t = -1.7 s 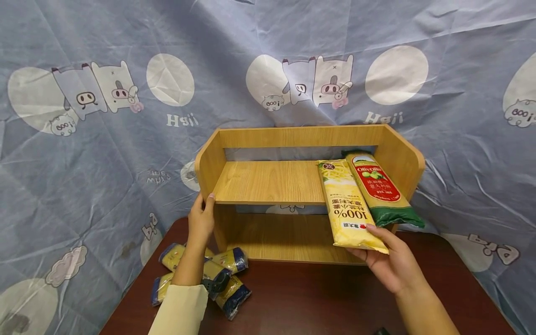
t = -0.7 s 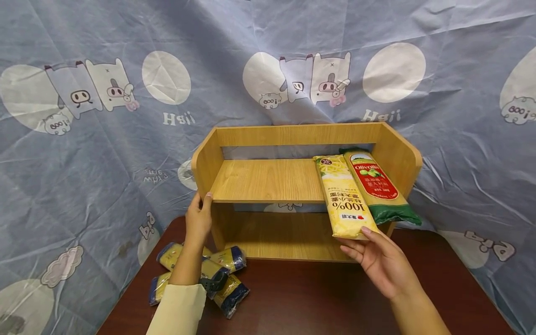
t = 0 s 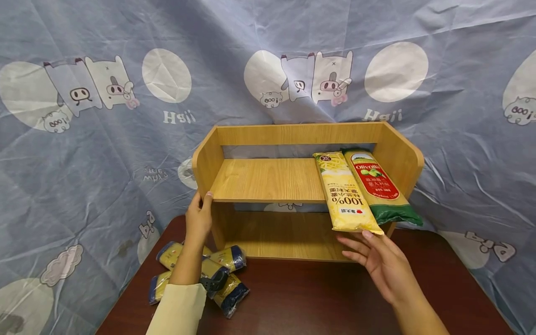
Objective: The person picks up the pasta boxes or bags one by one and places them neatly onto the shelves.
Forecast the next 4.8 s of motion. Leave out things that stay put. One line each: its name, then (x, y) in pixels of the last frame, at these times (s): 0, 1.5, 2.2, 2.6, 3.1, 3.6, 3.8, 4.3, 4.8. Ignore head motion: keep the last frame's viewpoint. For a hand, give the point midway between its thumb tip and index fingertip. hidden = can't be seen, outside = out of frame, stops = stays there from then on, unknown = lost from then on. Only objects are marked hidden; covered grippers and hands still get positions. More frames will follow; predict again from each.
left hand: (215, 187) (215, 188) (214, 187) (210, 200) (202, 221) (197, 242) (196, 252) (194, 271) (202, 281)
right hand: (367, 228) (364, 213) (367, 213) (375, 220) (413, 218) (430, 194) (426, 183) (417, 158) (411, 148)

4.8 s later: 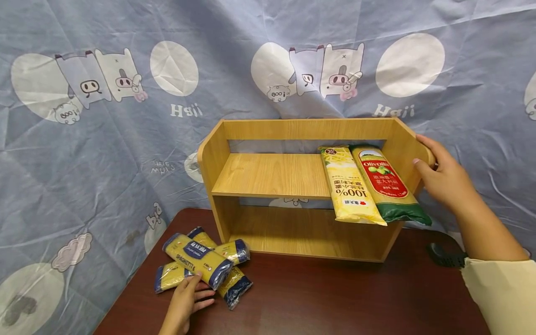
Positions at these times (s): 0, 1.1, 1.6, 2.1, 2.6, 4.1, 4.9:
blue and yellow La Sicilia spaghetti bag: (198, 259) (199, 258) (199, 257) (199, 256) (200, 256) (194, 249) (193, 246)
left hand: (206, 274) (214, 267) (219, 266) (218, 268) stops

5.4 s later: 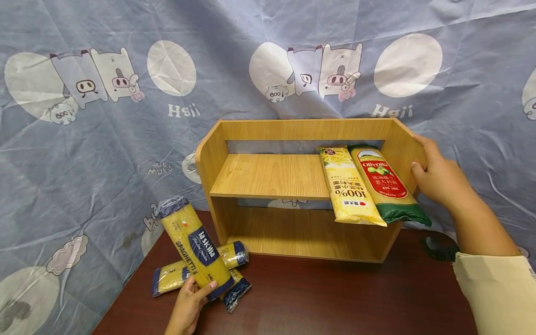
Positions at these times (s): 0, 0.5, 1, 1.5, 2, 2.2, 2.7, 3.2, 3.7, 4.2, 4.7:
blue and yellow La Sicilia spaghetti bag: (195, 248) (205, 247) (226, 248) (233, 238) (237, 232) (238, 231) (239, 225) (241, 218) (242, 210) (245, 202) (248, 194)
left hand: (219, 276) (227, 277) (239, 280) (243, 274) (246, 267) (247, 264) (243, 250) (242, 238) (242, 226) (244, 214) (247, 205)

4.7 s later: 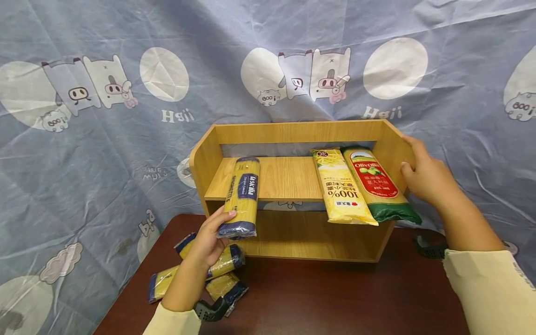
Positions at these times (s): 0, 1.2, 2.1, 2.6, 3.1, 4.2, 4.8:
blue and yellow La Sicilia spaghetti bag: (242, 196) (243, 196) (251, 194) (259, 192) (268, 191) (293, 187) (304, 183)
left hand: (241, 207) (232, 219) (243, 216) (251, 215) (262, 212) (288, 206) (301, 201)

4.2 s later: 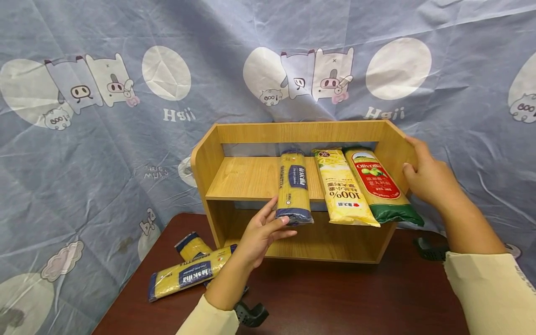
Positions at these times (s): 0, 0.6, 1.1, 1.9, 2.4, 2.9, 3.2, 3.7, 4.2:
blue and yellow La Sicilia spaghetti bag: (294, 187) (305, 183) stops
left hand: (289, 206) (302, 201) (306, 200) (303, 205) (295, 216) (276, 226) (261, 224) (242, 227) (229, 235)

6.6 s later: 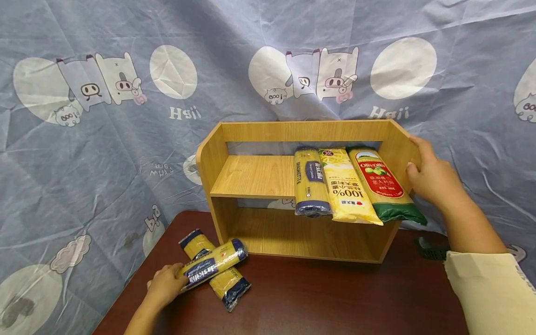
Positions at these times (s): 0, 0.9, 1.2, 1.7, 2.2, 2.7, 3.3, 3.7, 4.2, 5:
blue and yellow La Sicilia spaghetti bag: (201, 270) (206, 281) (206, 282) (206, 283) (208, 283) (208, 285) (209, 285) (210, 284) (213, 277) (217, 271)
left hand: (190, 272) (201, 290) (198, 291) (199, 300) (204, 300) (205, 297) (206, 299) (207, 299) (211, 294) (216, 287)

